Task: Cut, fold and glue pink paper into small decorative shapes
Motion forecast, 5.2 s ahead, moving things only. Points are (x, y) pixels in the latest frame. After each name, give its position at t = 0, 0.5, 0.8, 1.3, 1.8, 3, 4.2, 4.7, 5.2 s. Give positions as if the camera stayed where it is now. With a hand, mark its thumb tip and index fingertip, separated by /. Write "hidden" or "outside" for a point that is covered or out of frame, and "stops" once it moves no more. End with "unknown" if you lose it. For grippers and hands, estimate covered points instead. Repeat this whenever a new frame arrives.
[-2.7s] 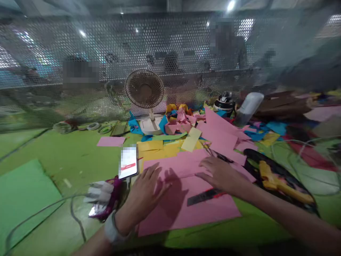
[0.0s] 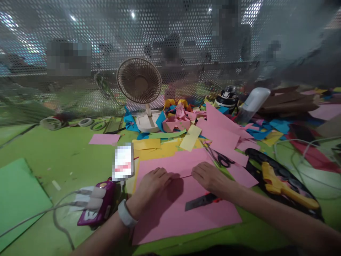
left hand: (171, 180)/(176, 176) (169, 177)/(174, 174) (169, 173)/(171, 173) (188, 201)/(183, 170) (187, 200)/(184, 170) (187, 201)/(183, 172) (167, 173)/(164, 173) (173, 176)/(170, 179) (175, 178)/(165, 181)
right hand: (198, 176)/(193, 176) (193, 174)/(193, 176) (189, 170)/(191, 172) (189, 169)/(191, 171) (192, 168)/(196, 170) (187, 205)/(182, 172) (189, 175)/(193, 174) (180, 178)/(190, 179) (182, 178)/(194, 177)

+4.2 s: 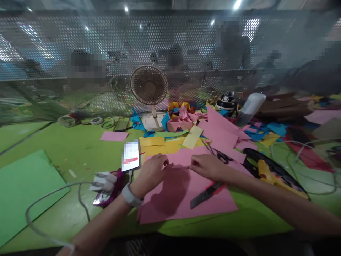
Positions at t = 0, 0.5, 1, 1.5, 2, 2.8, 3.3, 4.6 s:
folded pink paper piece: (180, 161) (183, 163) (183, 163) (182, 164) (179, 162) (184, 150) (187, 160) (186, 163)
left hand: (172, 164)/(168, 165) (176, 169)/(173, 172) (178, 171)/(169, 174) (164, 170)/(152, 177) (168, 164)/(158, 172) (181, 147)/(175, 155) (188, 154)/(177, 159) (188, 153)/(182, 160)
right hand: (190, 167)/(194, 168) (182, 171)/(191, 172) (185, 171)/(195, 171) (202, 171)/(211, 170) (194, 172)/(195, 165) (199, 158)/(196, 155) (199, 160)/(190, 162) (193, 169)/(185, 168)

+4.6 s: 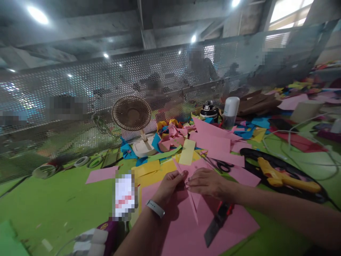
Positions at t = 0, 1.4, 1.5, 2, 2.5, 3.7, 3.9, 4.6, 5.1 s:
folded pink paper piece: (188, 185) (181, 167) (181, 168) (182, 169) (182, 169) (181, 168) (181, 168) (180, 162) (183, 164)
left hand: (186, 173)/(183, 183) (182, 170)/(186, 169) (181, 169)/(186, 170) (183, 169)/(189, 171) (184, 170)/(190, 170) (184, 169)/(188, 172) (184, 169)/(188, 171) (177, 165)/(177, 167) (180, 166)/(182, 167)
right hand: (197, 192)/(188, 192) (186, 172)/(192, 173) (187, 173)/(192, 173) (188, 174)/(192, 175) (187, 173)/(194, 174) (186, 171)/(191, 174) (186, 171)/(190, 174) (191, 152)/(192, 153) (189, 160)/(191, 165)

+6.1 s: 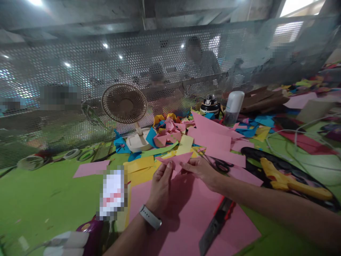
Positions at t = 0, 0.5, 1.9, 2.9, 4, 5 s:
left hand: (174, 165)/(175, 165) (174, 165)/(175, 164) (175, 166)/(175, 172) (177, 166)/(179, 171) (178, 167)/(179, 171) (179, 169)/(178, 173)
right hand: (181, 165)/(181, 172) (185, 160)/(183, 169) (183, 175)/(185, 178) (182, 167)/(185, 171) (183, 169)/(185, 172) (182, 171)/(186, 173)

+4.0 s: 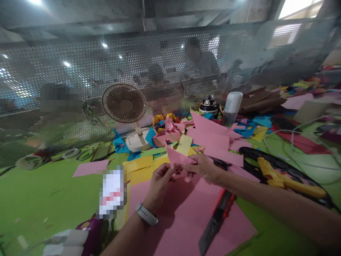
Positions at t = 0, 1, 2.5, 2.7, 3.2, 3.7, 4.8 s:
folded pink paper piece: (177, 158) (175, 159) (170, 154) (176, 160) (174, 159) (174, 166) (175, 166)
left hand: (176, 166)/(178, 170) (178, 168)/(177, 172) (169, 163)/(167, 167) (174, 168)/(174, 169) (167, 164)/(173, 159) (174, 169)/(174, 162) (170, 166)/(167, 176)
right hand: (181, 168)/(184, 171) (181, 170)/(185, 172) (193, 147)/(193, 153) (188, 149)/(188, 161) (184, 162)/(180, 164) (182, 171)/(187, 172) (222, 166)/(226, 161)

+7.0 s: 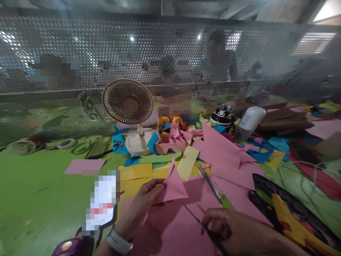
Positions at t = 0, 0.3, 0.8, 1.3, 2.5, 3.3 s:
black-handled scissors: (205, 228) (209, 218) (211, 220) stops
left hand: (165, 185)/(167, 183) (166, 185)/(168, 185) (167, 185)/(169, 182) (171, 189)/(172, 185) (173, 189)/(174, 187) (173, 190)/(175, 189)
right hand: outside/(206, 235) (211, 243)/(210, 226) (209, 238)/(210, 225) (208, 239)/(210, 227) (209, 236)/(212, 228) (210, 236)/(212, 229)

